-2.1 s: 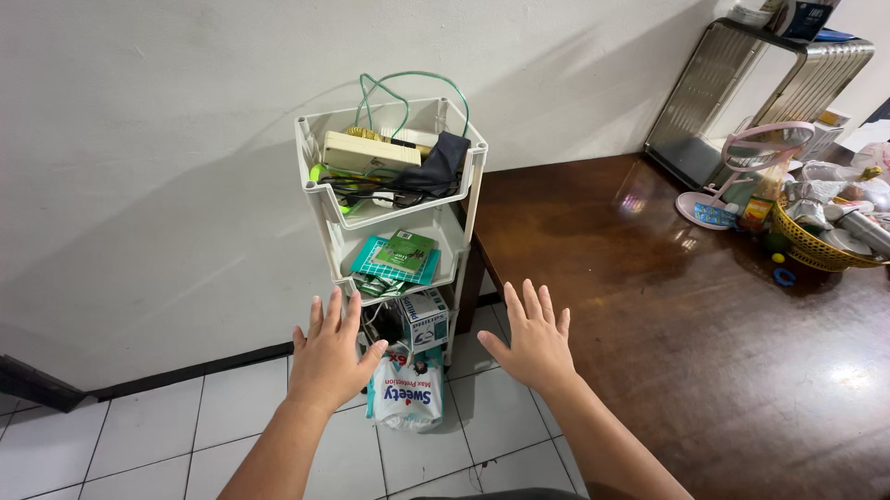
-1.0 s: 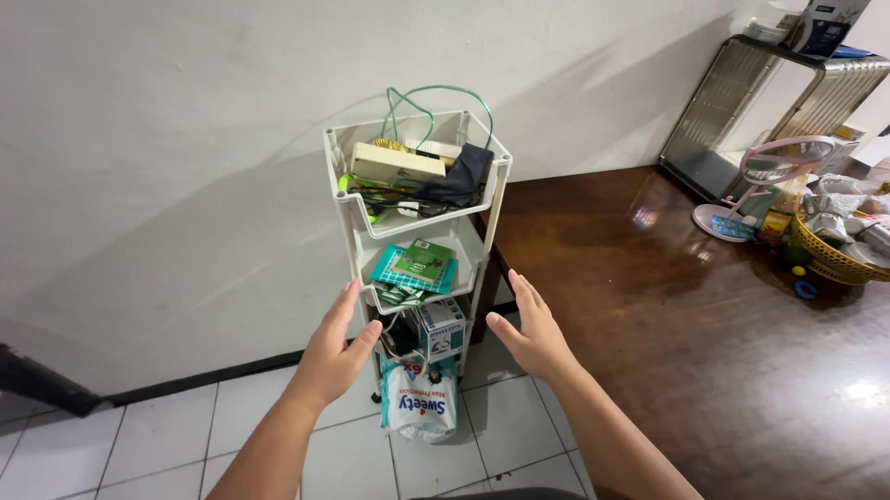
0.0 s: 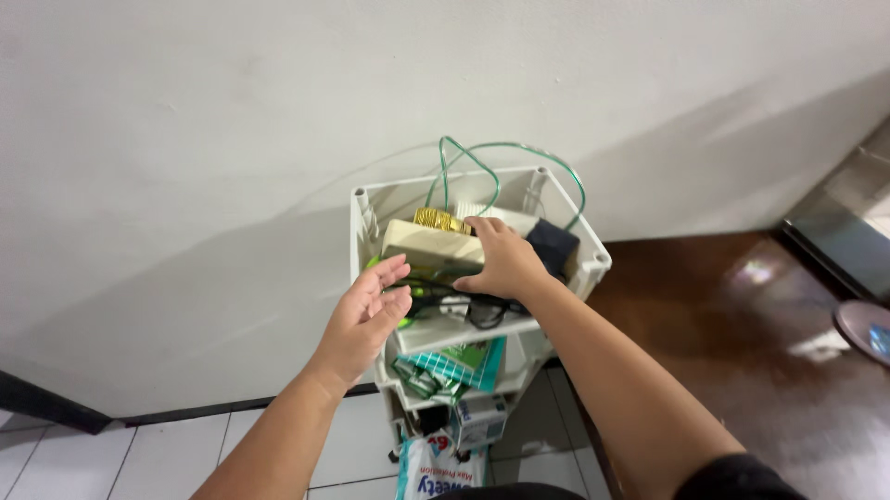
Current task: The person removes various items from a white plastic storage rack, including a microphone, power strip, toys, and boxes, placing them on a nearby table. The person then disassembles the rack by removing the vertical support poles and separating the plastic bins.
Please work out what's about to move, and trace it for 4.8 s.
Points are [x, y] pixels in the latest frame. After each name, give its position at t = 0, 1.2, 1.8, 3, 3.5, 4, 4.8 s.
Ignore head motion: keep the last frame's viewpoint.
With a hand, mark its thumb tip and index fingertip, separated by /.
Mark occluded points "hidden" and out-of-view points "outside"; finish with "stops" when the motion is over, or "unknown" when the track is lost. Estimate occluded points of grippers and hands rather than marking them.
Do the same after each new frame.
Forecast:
cream power strip with green cord: [437, 247] [426, 179] [377, 171] [451, 210] [429, 239] [406, 247] [406, 247]
gold microphone: [445, 222] [450, 153] [421, 242] [508, 237] [541, 185] [745, 178] [774, 316]
left hand: [406, 298]/[403, 257] [372, 231]/[328, 196] [401, 228]/[416, 218] [453, 222]/[460, 225] [437, 256]/[391, 193] [632, 264]/[649, 228] [692, 292]/[705, 275]
right hand: [460, 288]/[471, 219] [462, 234]/[471, 173] [383, 202]/[390, 192] [476, 213]/[473, 189] [519, 165]/[516, 157] [722, 171]/[730, 151] [762, 333]/[786, 317]

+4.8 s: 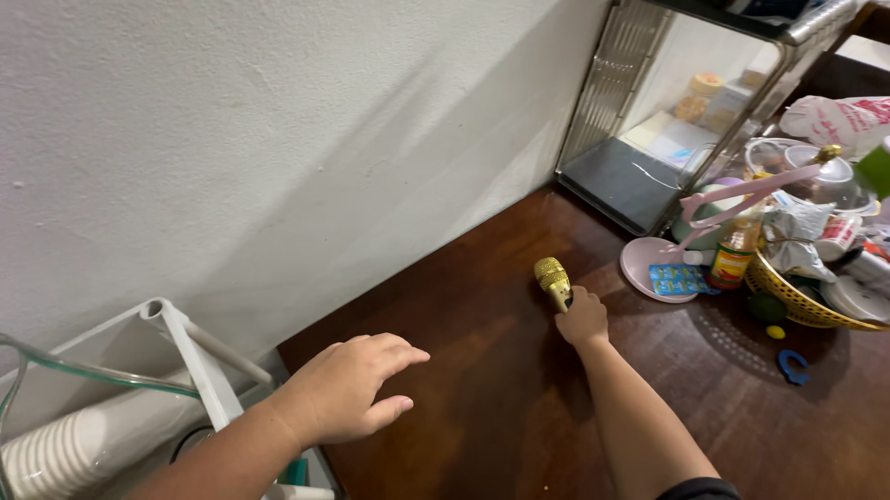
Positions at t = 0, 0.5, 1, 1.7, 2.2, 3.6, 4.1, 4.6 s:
left hand: [403, 406]/[425, 357] [410, 406]/[426, 358] outside/[209, 429] outside outside outside outside outside
right hand: [559, 315]/[573, 288] [548, 314]/[569, 281] [313, 295]/[312, 258] outside/[50, 480] outside outside outside outside

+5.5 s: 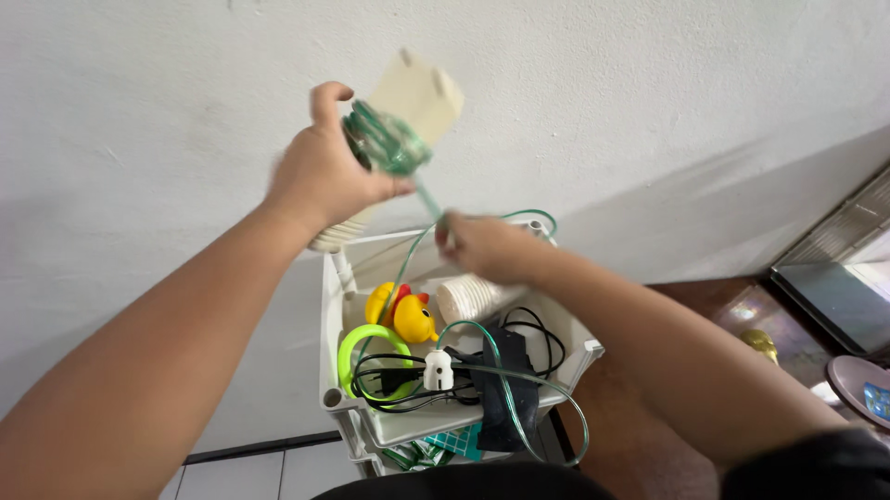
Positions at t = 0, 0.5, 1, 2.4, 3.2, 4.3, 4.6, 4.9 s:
cream power strip with green cord: [387, 142] [409, 173] [424, 157] [467, 196] [724, 140] [763, 355] [777, 333] [786, 300]
left hand: [418, 201]/[372, 121] [432, 226]/[377, 134] [452, 205]/[406, 136] [457, 242]/[451, 151] [698, 208]/[686, 106] [784, 362]/[739, 357] [787, 347]/[754, 334] [786, 320]/[759, 299]
right hand: [444, 254]/[447, 242] [455, 256]/[461, 242] [449, 229]/[457, 221] [515, 247]/[514, 240] [683, 258]/[685, 246] [766, 372]/[807, 349] [778, 348]/[810, 326] [779, 322]/[814, 294]

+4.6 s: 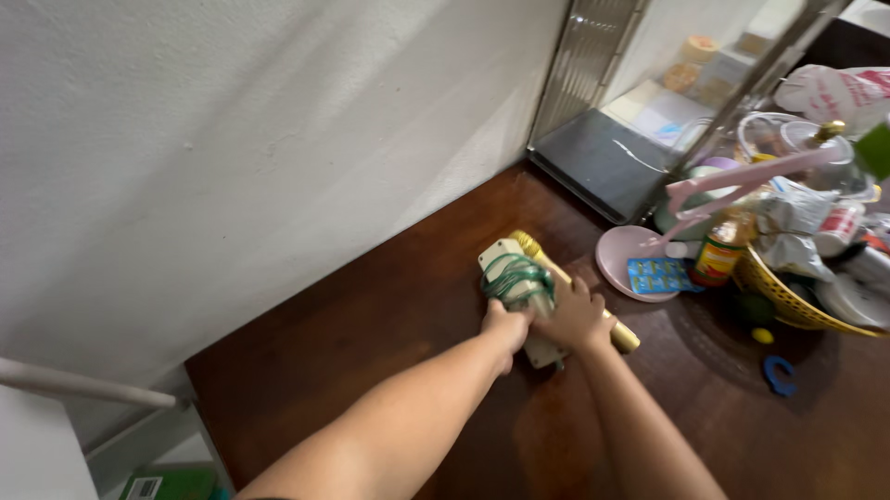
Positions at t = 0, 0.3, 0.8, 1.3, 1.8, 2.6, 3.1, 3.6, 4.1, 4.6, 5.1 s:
cream power strip with green cord: [521, 294] [518, 250] [517, 222] stops
stack of white paper cups: outside outside outside outside outside [511, 342] [526, 283] [504, 313] stops
yellow rubber duck: outside outside outside outside outside [450, 337] [480, 266] [470, 260] stops
left hand: [532, 310]/[507, 301] [522, 279]/[498, 257] [474, 305]/[484, 263] outside outside [481, 322]/[430, 303] [490, 294]/[461, 249] [315, 290]/[341, 234] outside outside outside
right hand: [526, 315]/[553, 268] [520, 280]/[547, 226] [486, 245]/[506, 202] outside outside [487, 338]/[529, 304] [504, 285]/[547, 242] [412, 233]/[424, 194] outside outside outside

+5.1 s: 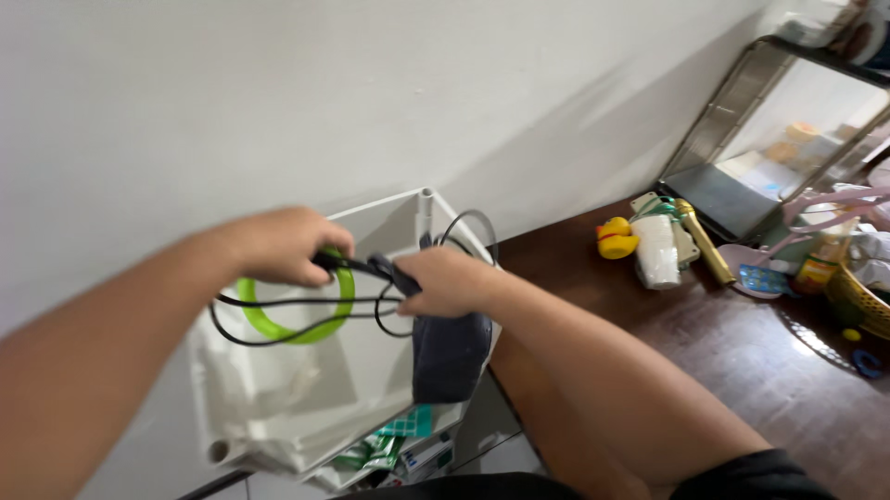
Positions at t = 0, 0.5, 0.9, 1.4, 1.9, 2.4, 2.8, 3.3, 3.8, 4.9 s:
lime green plastic ring: [295, 296] [534, 143] [582, 230] [573, 230] stops
black power cable: [364, 285] [609, 129] [624, 216] [591, 255] stops
dark gray glove: [449, 340] [682, 196] [676, 251] [633, 264] stops
small green box: hidden hidden hidden hidden hidden hidden [387, 348] [383, 300] [329, 436] hidden
teal grid-pattern notebook: [406, 422] [406, 422] [406, 422] [406, 422] [406, 422] [406, 422] [406, 422] [406, 422] [406, 422] [388, 442]
left hand: [322, 281]/[344, 263] [551, 134]/[570, 112] [594, 230]/[602, 217] [572, 248]/[586, 218] [603, 217]/[610, 188] [432, 373]/[432, 360] [371, 425]/[374, 413] [362, 434]/[364, 422] [304, 440]/[344, 415] [313, 480]/[357, 442]
right hand: [403, 313]/[408, 284] [624, 163]/[641, 133] [640, 243]/[641, 221] [615, 264]/[618, 222] [605, 253]/[607, 236] [454, 393]/[453, 380] [390, 371]/[395, 331] [390, 330]/[373, 306] [387, 436]/[361, 435] [422, 425]/[411, 405]

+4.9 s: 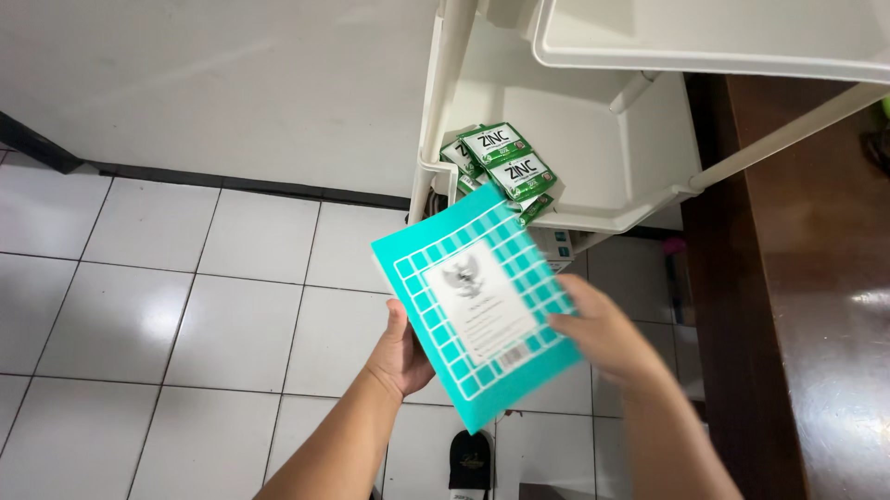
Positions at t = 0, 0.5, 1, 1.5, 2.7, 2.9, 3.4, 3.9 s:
teal grid-pattern notebook: [477, 306] [456, 319] [463, 339] [641, 441] outside outside outside outside
green Zinc sachets: [501, 167] [497, 170] [537, 191] hidden hidden hidden hidden hidden
left hand: [394, 295]/[446, 285] [408, 320]/[430, 311] [405, 330]/[432, 318] [520, 367]/[568, 362] [866, 192]/[830, 157] [831, 209]/[798, 176] outside/[886, 220] [645, 281]/[648, 237]
right hand: [547, 316]/[536, 286] [500, 187]/[552, 174] [522, 220]/[529, 202] [698, 408]/[679, 342] outside [869, 226]/outside outside [693, 274]/[719, 236]

